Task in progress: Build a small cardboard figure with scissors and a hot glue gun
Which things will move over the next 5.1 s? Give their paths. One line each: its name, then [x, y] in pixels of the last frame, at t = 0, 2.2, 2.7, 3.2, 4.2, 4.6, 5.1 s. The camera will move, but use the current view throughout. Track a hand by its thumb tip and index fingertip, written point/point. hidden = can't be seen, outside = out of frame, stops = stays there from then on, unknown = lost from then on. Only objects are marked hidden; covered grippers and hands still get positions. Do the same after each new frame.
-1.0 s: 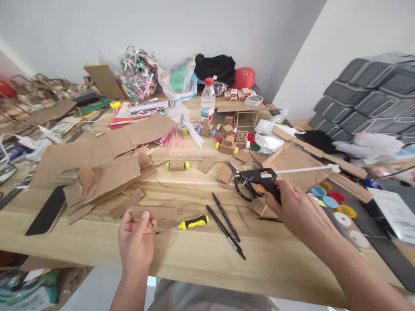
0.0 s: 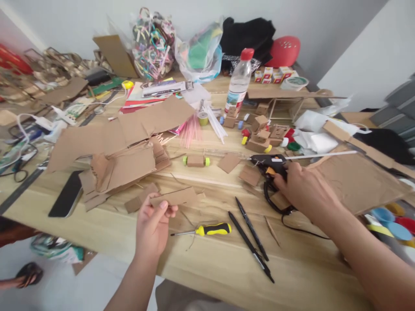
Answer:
black hot glue gun: [273, 163] [285, 179] stops
black-handled scissors: [271, 188] [272, 193] [286, 193] [358, 141] [265, 168] [242, 208] [241, 213]
flat cardboard strip: [174, 199] [177, 201] [208, 181] [219, 198] [243, 185] [215, 172] [220, 181]
left hand: [171, 200]/[159, 199] [177, 195]/[165, 201] [209, 176]/[196, 177] [221, 189]/[205, 189] [252, 187]/[234, 187] [228, 172]/[209, 180] [236, 180]/[215, 191]
right hand: [276, 173]/[280, 175] [288, 199]/[297, 210] [278, 195]/[284, 201] [299, 162]/[306, 167] [239, 172]/[252, 185] [244, 208]/[234, 228] [234, 211]/[235, 227]

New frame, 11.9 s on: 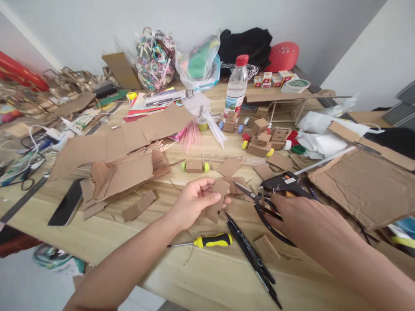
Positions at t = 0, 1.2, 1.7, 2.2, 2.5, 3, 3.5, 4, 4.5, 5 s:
black-handled scissors: [263, 202] [255, 214] [251, 208] [253, 194] [249, 187] [264, 190] [258, 196] [251, 204] stops
flat cardboard strip: [217, 199] [245, 200] [216, 202] [208, 186] [213, 190] [209, 186] [219, 194] [233, 221] [231, 225] [235, 229]
left hand: [231, 194]/[224, 190] [242, 217]/[224, 200] [228, 181]/[217, 199] [215, 175]/[202, 182] [218, 177]/[203, 184] [213, 176]/[198, 181] [223, 184]/[209, 183] [236, 203]/[229, 202] [243, 204]/[225, 204] [243, 206]/[223, 209]
right hand: [265, 208]/[273, 217] [251, 182]/[272, 207] [260, 211]/[261, 217] [245, 198]/[251, 205] [267, 199]/[253, 217] [257, 206]/[269, 201] unknown

